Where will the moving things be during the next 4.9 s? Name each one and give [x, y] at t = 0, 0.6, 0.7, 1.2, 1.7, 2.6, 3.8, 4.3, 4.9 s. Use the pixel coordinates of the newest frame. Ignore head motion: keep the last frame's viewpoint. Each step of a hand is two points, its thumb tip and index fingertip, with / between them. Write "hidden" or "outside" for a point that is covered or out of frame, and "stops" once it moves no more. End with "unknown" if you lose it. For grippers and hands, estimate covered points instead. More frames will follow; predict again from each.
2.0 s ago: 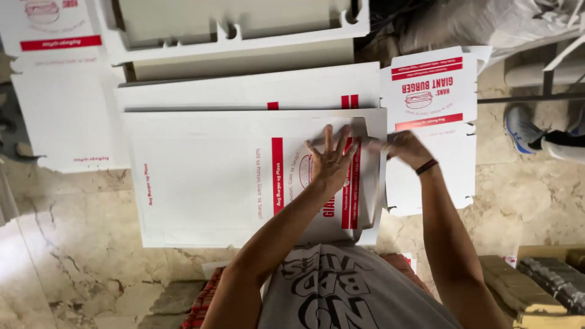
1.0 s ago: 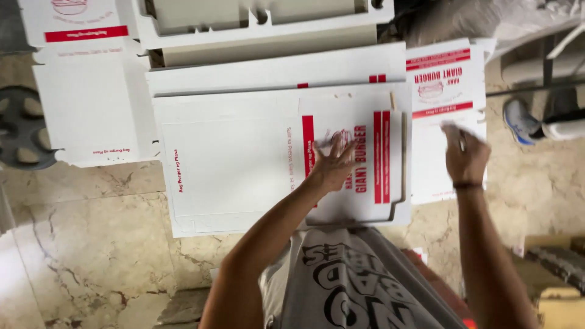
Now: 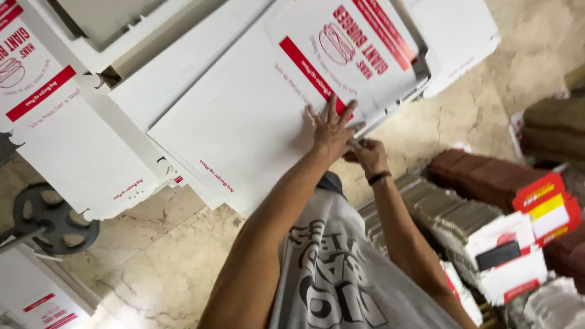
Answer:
stack of white printed Giant Burger box sheets: [283, 96] [286, 94] [284, 94] [295, 92] [304, 101] [295, 103] [294, 110] [291, 125] [165, 57]
left hand: [342, 139]/[356, 126] [323, 142]/[352, 122] [328, 143]/[353, 119] [342, 124]/[355, 105] [265, 202]/[273, 166] [248, 199]/[263, 176] [249, 82]/[223, 46] [243, 82]/[249, 78] [120, 164]/[110, 157]
right hand: [348, 140]/[352, 148] [343, 143]/[348, 142] [346, 144]/[349, 145] [345, 139]/[347, 156] [314, 174]/[320, 178] [291, 203]/[284, 197] [275, 201]/[269, 199] [307, 202]/[307, 193] [334, 45]/[346, 30]

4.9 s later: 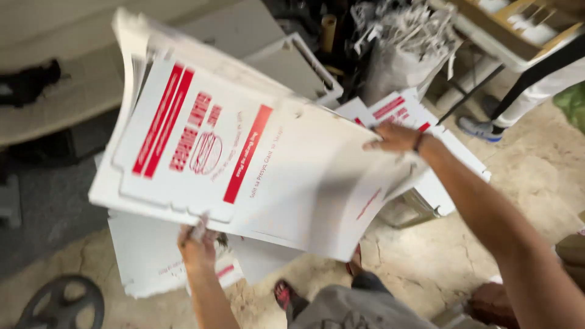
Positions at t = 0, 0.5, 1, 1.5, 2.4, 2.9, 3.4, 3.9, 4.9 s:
stack of white printed Giant Burger box sheets: [261, 151] [316, 199] [313, 202] [312, 204] [308, 197] [304, 198] [302, 198] [313, 190] [313, 194]
left hand: [200, 222]/[196, 215] [310, 272]/[307, 270] [354, 217]/[344, 212] [387, 173]/[377, 145] [395, 187]/[391, 161] [405, 190]/[396, 162] [406, 188]/[398, 165] [399, 190]/[395, 163] [354, 218]/[350, 195]
right hand: [363, 149]/[369, 145] [340, 137]/[334, 129] [376, 156]/[381, 144] [380, 144]/[388, 145] [397, 165]/[411, 170] [414, 186]/[413, 195] [419, 197]/[418, 210] [411, 182]/[418, 195] [403, 211]/[398, 217]

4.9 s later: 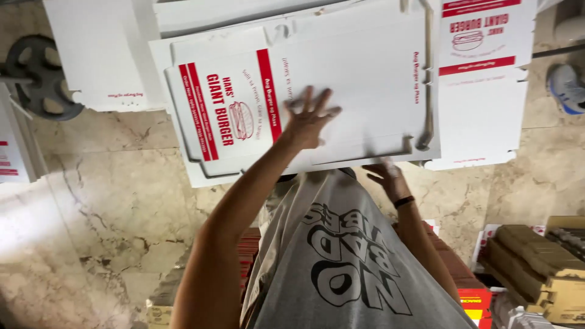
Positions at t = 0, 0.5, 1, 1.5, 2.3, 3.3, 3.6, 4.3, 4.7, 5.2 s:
stack of white printed Giant Burger box sheets: [297, 90] [311, 97] [311, 93] [309, 92] [309, 105] [305, 100] [315, 98] stops
white cardboard offcut frame: hidden hidden hidden hidden [295, 109] [297, 100] [307, 104] [282, 69] [298, 103] [300, 101]
left hand: [325, 143]/[338, 114] [293, 152]/[313, 116] [293, 148]/[312, 114] [273, 149]/[301, 129] [186, 52]/[177, 36] [186, 162]/[187, 145] [184, 148]/[180, 142] [22, 65]/[9, 55] [144, 131]/[144, 141] [134, 121]/[131, 114]
right hand: [383, 160]/[374, 162] [301, 157]/[299, 168] [295, 157]/[302, 161] [279, 152]/[286, 169] [425, 132]/[446, 132] [408, 69]/[427, 88] [425, 78]/[440, 73] outside [435, 73]/[442, 75] [450, 48]/[473, 34]

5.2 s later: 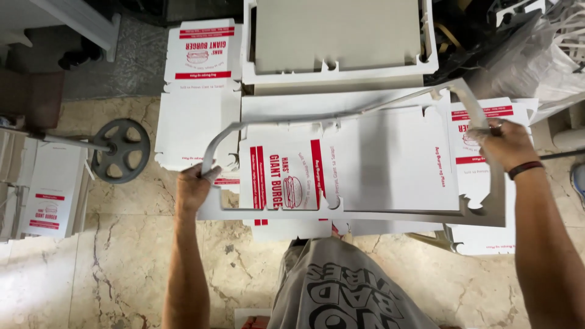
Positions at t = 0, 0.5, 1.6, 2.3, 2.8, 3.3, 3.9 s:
white cardboard offcut frame: [352, 164] [340, 85] [332, 30] [335, 26] [349, 35] stops
left hand: [220, 171]/[217, 166] [199, 88]/[193, 81] [252, 51]/[241, 53] [258, 88]/[264, 75] [265, 58]/[256, 28] outside outside
right hand: [468, 132]/[483, 126] [493, 54]/[501, 53] [432, 15]/[438, 17] [400, 73]/[397, 70] [401, 81]/[397, 73] [403, 89]/[399, 84] [402, 84]/[395, 78]

